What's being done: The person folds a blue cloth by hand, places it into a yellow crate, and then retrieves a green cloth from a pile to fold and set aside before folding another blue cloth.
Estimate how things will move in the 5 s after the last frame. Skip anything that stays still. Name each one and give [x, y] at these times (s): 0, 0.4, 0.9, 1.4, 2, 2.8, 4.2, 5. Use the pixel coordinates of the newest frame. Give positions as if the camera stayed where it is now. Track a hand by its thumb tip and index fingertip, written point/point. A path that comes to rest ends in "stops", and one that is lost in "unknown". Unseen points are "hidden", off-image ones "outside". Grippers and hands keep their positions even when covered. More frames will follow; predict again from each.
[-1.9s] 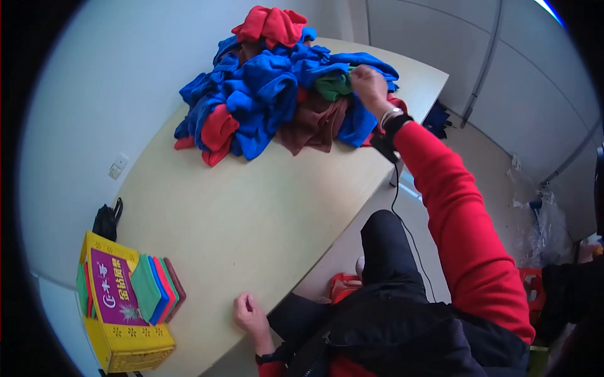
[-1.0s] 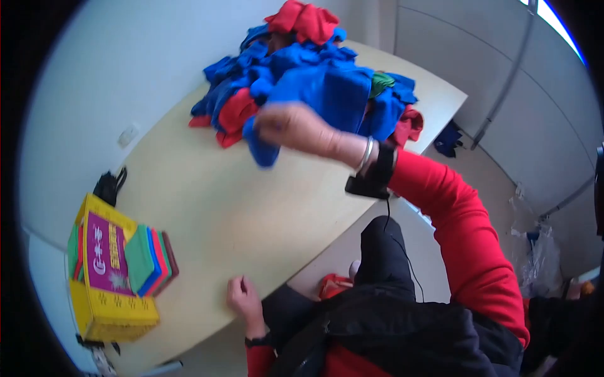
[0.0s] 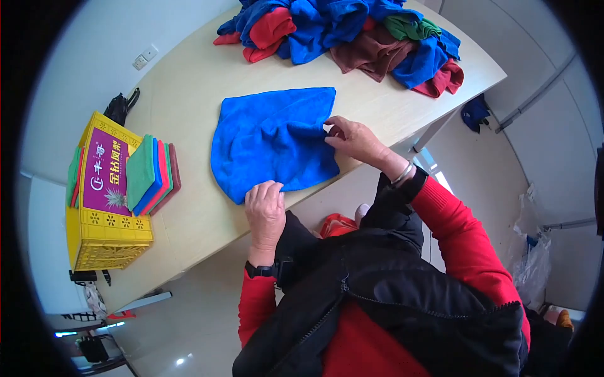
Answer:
blue cloth: [274, 141] [277, 144] [271, 140] [273, 136] [270, 136] [259, 134] [220, 131] [221, 194]
left hand: [281, 192]/[280, 185] [279, 191]/[278, 186] [270, 165]/[267, 164] [264, 155]/[263, 157] [265, 156]/[264, 160] [206, 183]/[202, 179] [117, 154]/[112, 149] [84, 225]/[88, 217]
right hand: [330, 137]/[325, 123] [341, 168]/[332, 142] [323, 152]/[319, 141] [331, 147]/[333, 132] [322, 152]/[322, 132] [317, 95]/[306, 75] [332, 22]/[322, 6] [393, 32]/[376, 17]

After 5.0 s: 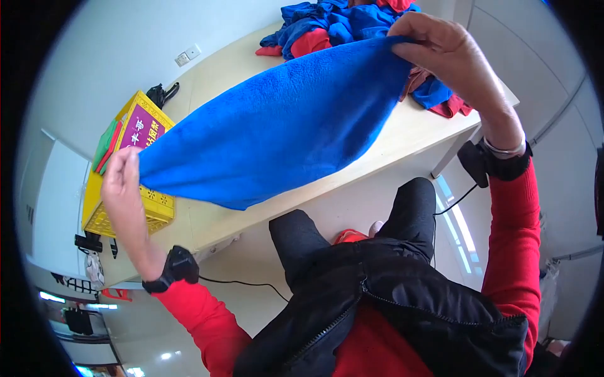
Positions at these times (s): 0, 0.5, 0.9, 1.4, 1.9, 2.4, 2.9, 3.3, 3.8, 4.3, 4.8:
blue cloth: [283, 127] [301, 151] [310, 155] [308, 154] [307, 137] [296, 141] [299, 143] [299, 142] [301, 144] stops
left hand: [133, 154]/[138, 151] [208, 114]/[205, 119] [264, 137]/[259, 129] [271, 136]/[260, 123] [262, 144]/[256, 133] [258, 193]/[251, 195] [258, 191]/[251, 197] [248, 183]/[245, 189] [249, 183]/[244, 181] [247, 192]/[242, 188] [243, 194]/[239, 188]
right hand: [399, 48]/[390, 38] [346, 69]/[347, 68] [340, 111]/[339, 103] [320, 113]/[320, 99] [358, 123]/[354, 110] [358, 145]/[360, 125] [356, 140]/[363, 129] [357, 132]/[362, 128] [363, 136]/[365, 127] [362, 149]/[361, 143] [364, 155]/[361, 147]

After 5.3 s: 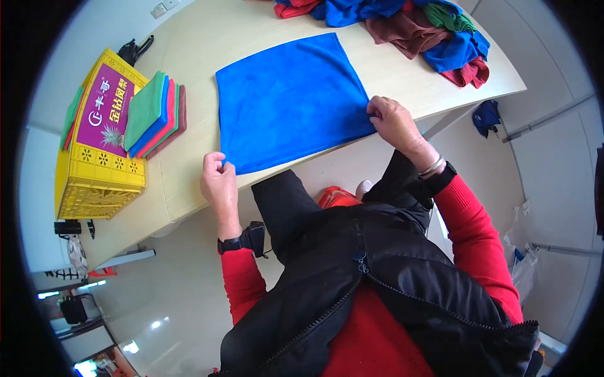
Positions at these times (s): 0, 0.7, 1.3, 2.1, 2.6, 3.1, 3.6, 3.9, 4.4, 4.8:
left hand: [226, 163]/[223, 157] [279, 172]/[276, 157] [248, 134]/[246, 123] [258, 86]/[254, 67] [329, 66]/[328, 48] [331, 41]/[338, 36] [333, 37]/[334, 36] [333, 34]/[332, 31] [344, 65]/[348, 46] [317, 63]/[312, 43]
right hand: [375, 118]/[371, 110] [321, 161]/[308, 146] [277, 165]/[264, 145] [277, 170]/[262, 145] [328, 131]/[324, 104] [332, 130]/[328, 104] unknown

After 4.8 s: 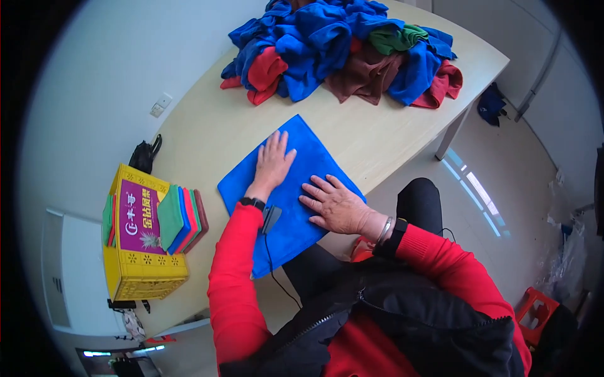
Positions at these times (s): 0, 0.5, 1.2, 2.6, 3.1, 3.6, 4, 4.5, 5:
blue cloth: [291, 190] [291, 190] [291, 190] [291, 190] [291, 190] [291, 190] [291, 190] [290, 197] [284, 202]
left hand: [290, 151]/[280, 132] [238, 206]/[225, 194] [243, 187]/[232, 176] [253, 237]/[240, 225] [262, 224]/[248, 209] [283, 245]/[266, 227] [272, 269]/[263, 253] [252, 276]/[251, 267] [223, 252]/[222, 249]
right hand: [311, 219]/[302, 196] [307, 216]/[297, 195] [255, 167]/[253, 149] [319, 172]/[322, 147] [279, 186]/[276, 163] [296, 220]/[289, 195] [341, 200]/[332, 174] [354, 206]/[330, 198] [317, 174]/[317, 170]

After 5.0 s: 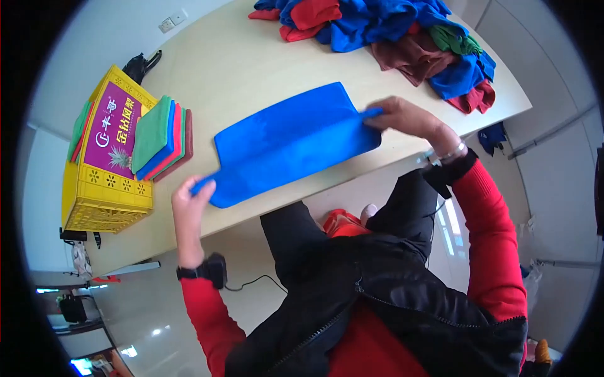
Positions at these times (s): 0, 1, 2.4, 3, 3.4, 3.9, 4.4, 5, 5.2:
blue cloth: [293, 146] [286, 133] [295, 154] stops
left hand: [214, 185]/[213, 180] [226, 166]/[212, 157] [266, 180]/[253, 160] [299, 198]/[292, 168] [268, 196]/[253, 173] [274, 158]/[258, 138] unknown
right hand: [365, 123]/[360, 120] [347, 111]/[356, 103] [321, 150]/[314, 123] [315, 194]/[303, 166] [339, 165]/[333, 135] [302, 131]/[304, 105] [317, 123]/[324, 99] [331, 135]/[338, 108] [326, 135]/[330, 109]

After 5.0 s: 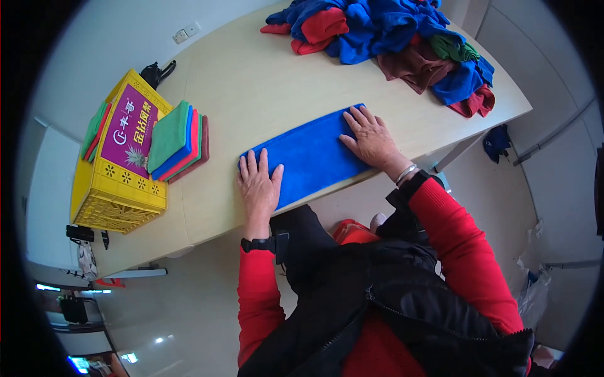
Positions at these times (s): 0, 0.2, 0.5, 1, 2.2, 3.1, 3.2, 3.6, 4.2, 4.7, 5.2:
left hand: [279, 166]/[260, 149] [280, 166]/[260, 150] [290, 165]/[276, 147] unknown
right hand: [342, 138]/[348, 114] [338, 139]/[341, 115] [297, 164]/[292, 141] [345, 134]/[348, 112] stops

